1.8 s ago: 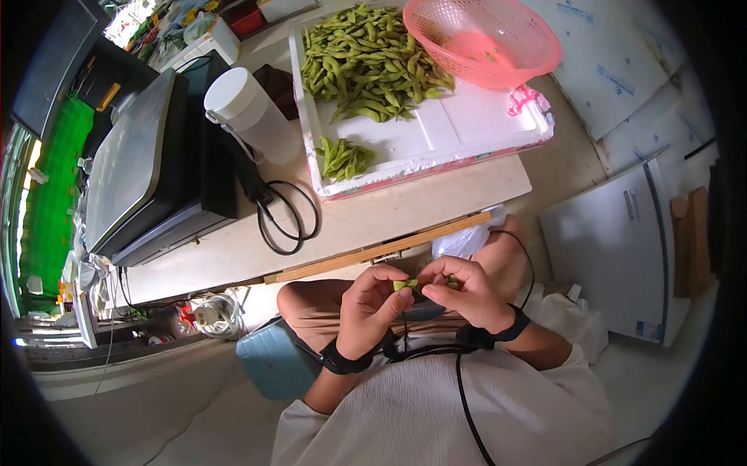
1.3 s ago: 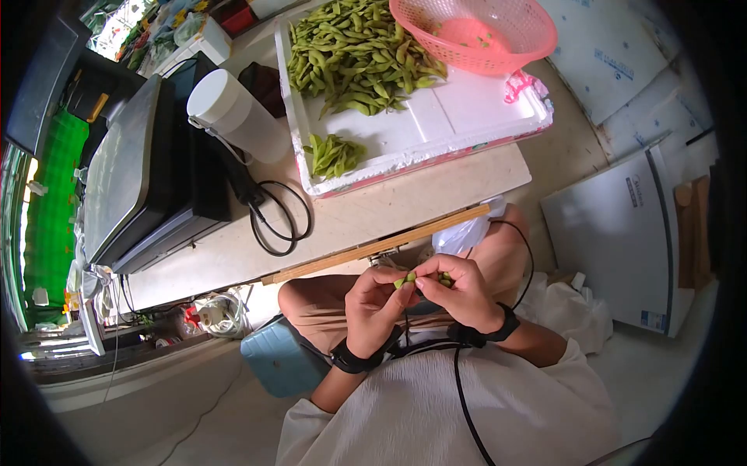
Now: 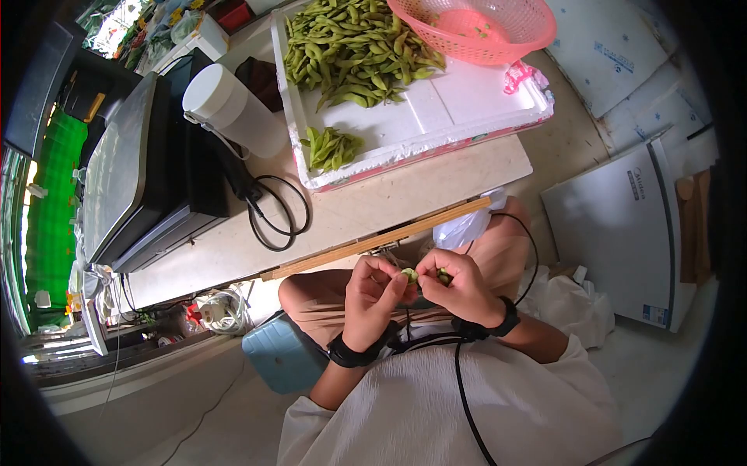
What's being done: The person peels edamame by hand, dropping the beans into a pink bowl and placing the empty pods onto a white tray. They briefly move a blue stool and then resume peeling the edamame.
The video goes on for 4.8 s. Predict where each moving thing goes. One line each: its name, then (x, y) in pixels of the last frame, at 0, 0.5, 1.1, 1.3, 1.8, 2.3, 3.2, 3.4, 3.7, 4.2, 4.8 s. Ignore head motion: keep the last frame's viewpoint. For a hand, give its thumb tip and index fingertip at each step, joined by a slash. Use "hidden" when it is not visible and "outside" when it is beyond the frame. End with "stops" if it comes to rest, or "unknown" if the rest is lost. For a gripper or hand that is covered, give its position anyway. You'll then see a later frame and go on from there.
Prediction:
green edamame pod: (410, 276) (416, 279) (425, 283) (395, 251) (312, 139) hidden hidden hidden hidden hidden hidden
green edamame pod: hidden hidden hidden hidden hidden hidden (382, 79) (398, 83) (416, 295) (414, 281) (416, 268)
handful of shelled edamame beans: (444, 276) (445, 269) (447, 260) (448, 256) (456, 278) hidden hidden hidden (460, 278) (455, 277) (450, 276)
left hand: (400, 277)/(397, 271) (408, 283)/(400, 275) (415, 290)/(408, 279) (388, 263)/(376, 244) (316, 148)/(306, 138) (284, 205)/(288, 191) (391, 315)/(391, 300) (386, 312)/(387, 297) (400, 307)/(394, 291) (415, 294)/(411, 281) (414, 282)/(405, 279)
right hand: (421, 284)/(421, 279) (420, 283)/(412, 267) (435, 271)/(427, 272) (454, 244)/(442, 260) (453, 250)/(439, 270) (465, 226)/(445, 237) (392, 88)/(405, 88) (425, 104)/(441, 102) (443, 305)/(455, 299) (440, 263)/(432, 277) (423, 277)/(423, 277)

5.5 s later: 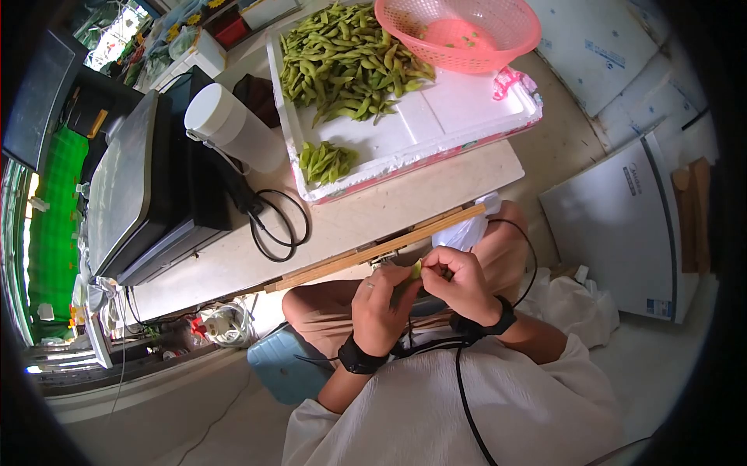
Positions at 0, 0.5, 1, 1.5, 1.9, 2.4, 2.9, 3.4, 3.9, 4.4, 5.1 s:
left hand: (415, 285)/(405, 271) (401, 281)/(404, 277) (412, 285)/(409, 274) (403, 282)/(400, 271) (408, 290)/(403, 279) (404, 287)/(405, 282) (409, 289)/(401, 281) (397, 283)/(404, 287) (407, 288)/(407, 283) (413, 288)/(414, 273) (413, 298)/(410, 287)
right hand: (423, 274)/(424, 274) (413, 280)/(420, 279) (420, 274)/(416, 272) (421, 274)/(416, 278) (422, 277)/(418, 275) (419, 282)/(419, 281) (418, 279)/(419, 278) (414, 284)/(417, 283) (412, 287)/(414, 284) (420, 278)/(414, 275) (431, 280)/(428, 278)

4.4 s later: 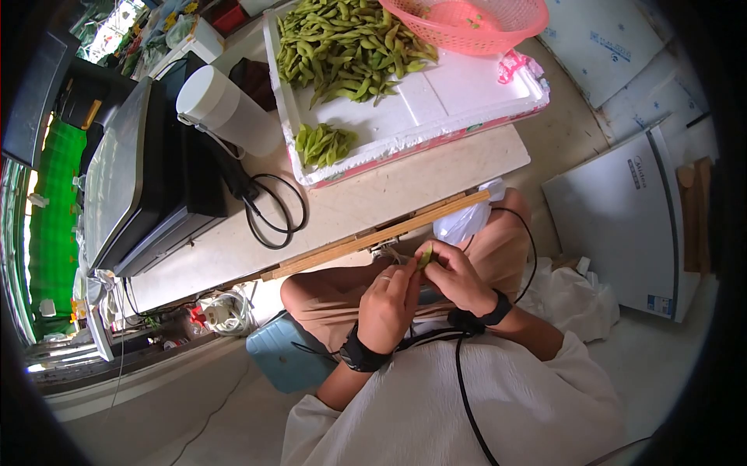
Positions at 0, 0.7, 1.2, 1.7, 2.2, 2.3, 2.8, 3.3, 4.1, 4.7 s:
green edamame pod: (425, 256) (428, 260) (456, 290) (464, 293) (435, 294) (428, 305) (416, 307) (422, 309) (392, 212) (364, 132)
handful of shelled edamame beans: hidden hidden hidden (483, 308) (474, 297) (459, 305) (441, 308) (449, 307) (488, 280) (585, 153)
left hand: (414, 277)/(415, 261) (415, 288)/(411, 276) (447, 313)/(443, 304) (457, 318)/(458, 310) (423, 311)/(424, 302) (422, 316)/(422, 307) (410, 317)/(402, 312) (417, 314)/(407, 313) (338, 147)/(332, 145) (392, 279)/(389, 273)
right hand: (422, 266)/(415, 263) (433, 269)/(430, 267) (455, 306)/(452, 304) (468, 312)/(467, 312) (451, 299)/(449, 293) (434, 304)/(432, 295) (421, 316)/(418, 303) (427, 315)/(424, 305) (478, 261)/(469, 259) (571, 128)/(562, 120)

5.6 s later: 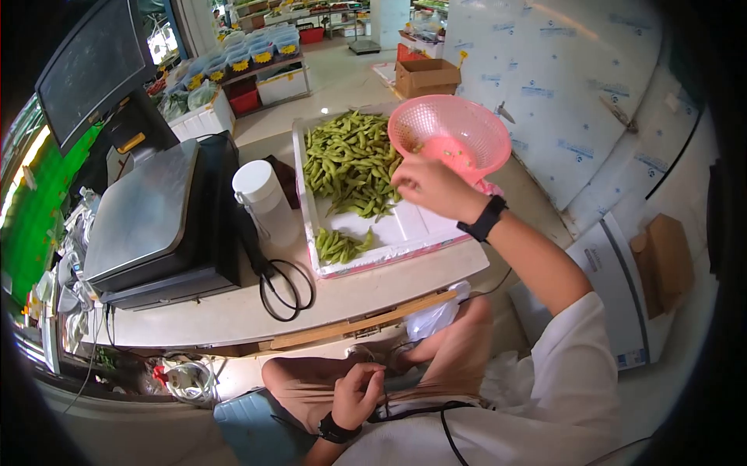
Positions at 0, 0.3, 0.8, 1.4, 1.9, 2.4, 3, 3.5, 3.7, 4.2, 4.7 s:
green edamame pod: hidden (362, 211) (383, 239) (398, 345) (399, 347) (402, 343) (394, 346) (389, 354) (389, 349) (388, 333) hidden
left hand: (380, 374)/(380, 370) (377, 377)/(378, 371) (366, 373)/(364, 364) (392, 359)/(391, 352) (392, 362)/(391, 355) (398, 357)/(393, 351) (387, 352)/(390, 350) (384, 357)/(388, 359) (389, 359)/(390, 364) (382, 337)/(382, 339) (352, 245)/(348, 241)
right hand: (403, 190)/(400, 183) (375, 215)/(371, 210) (390, 236)/(389, 233) (405, 350)/(401, 348) (404, 353)/(405, 353) (404, 351)/(408, 349) (406, 352)/(408, 346) (397, 357)/(391, 346) (397, 361)/(394, 349) (427, 326)/(416, 328) (438, 311)/(433, 325)

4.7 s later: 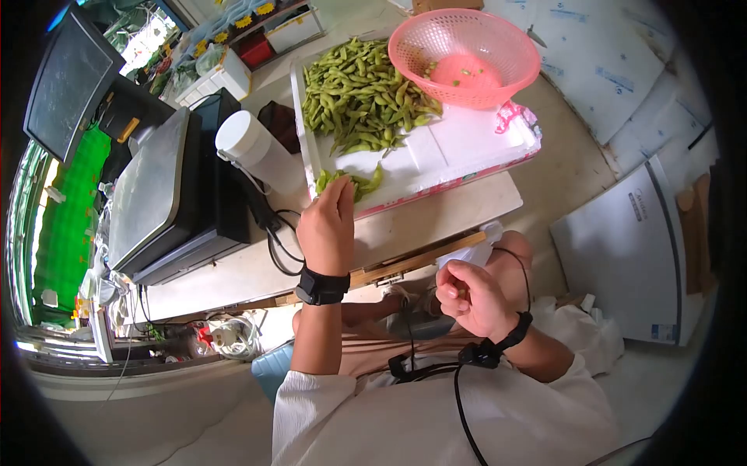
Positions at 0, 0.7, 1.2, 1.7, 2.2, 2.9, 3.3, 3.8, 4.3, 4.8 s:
green edamame pod: hidden hidden (353, 150) (393, 299) (407, 300) (411, 298) (417, 298) (419, 300) (407, 303) (405, 312)
left hand: (348, 189)/(345, 184) (403, 327)/(408, 315) (383, 337)/(386, 324) (399, 315)/(396, 298) (416, 319)/(402, 297) (408, 316)/(401, 310) (411, 316)/(408, 312) (417, 317)/(413, 310) (399, 308)/(402, 308) (399, 312)/(401, 314)
right hand: (454, 265)/(448, 283) (367, 154)/(372, 148) (358, 155)/(366, 150) (403, 307)/(393, 305) (415, 307)/(412, 305) (417, 309)/(415, 309) (419, 307)/(419, 306) (423, 312)/(431, 311) (412, 314)/(415, 311) (409, 319)/(403, 303)

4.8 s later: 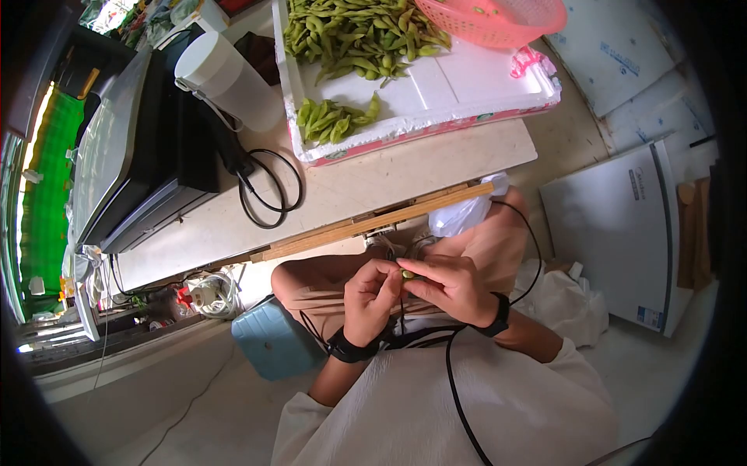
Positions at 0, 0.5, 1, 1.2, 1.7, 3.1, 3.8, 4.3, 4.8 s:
green edamame pod: (405, 274) (413, 268) (406, 281) (403, 287) (392, 238) hidden hidden hidden hidden
green edamame pod: hidden hidden hidden hidden hidden hidden hidden (397, 273) (416, 270)
left hand: (397, 274)/(399, 275) (406, 273)/(396, 266) (394, 286)/(381, 283) (392, 289)/(380, 283) (384, 255)/(382, 230) (380, 295)/(381, 280) (365, 300)/(364, 285) (400, 291)/(404, 278) (411, 292)/(411, 274)
right hand: (411, 283)/(404, 263) (457, 241)/(446, 258) (407, 293)/(398, 278) (407, 297)/(396, 279) (465, 236)/(458, 249) (415, 39)/(420, 42) (439, 48)/(447, 51) (417, 305)/(424, 298) (430, 281)/(423, 274)

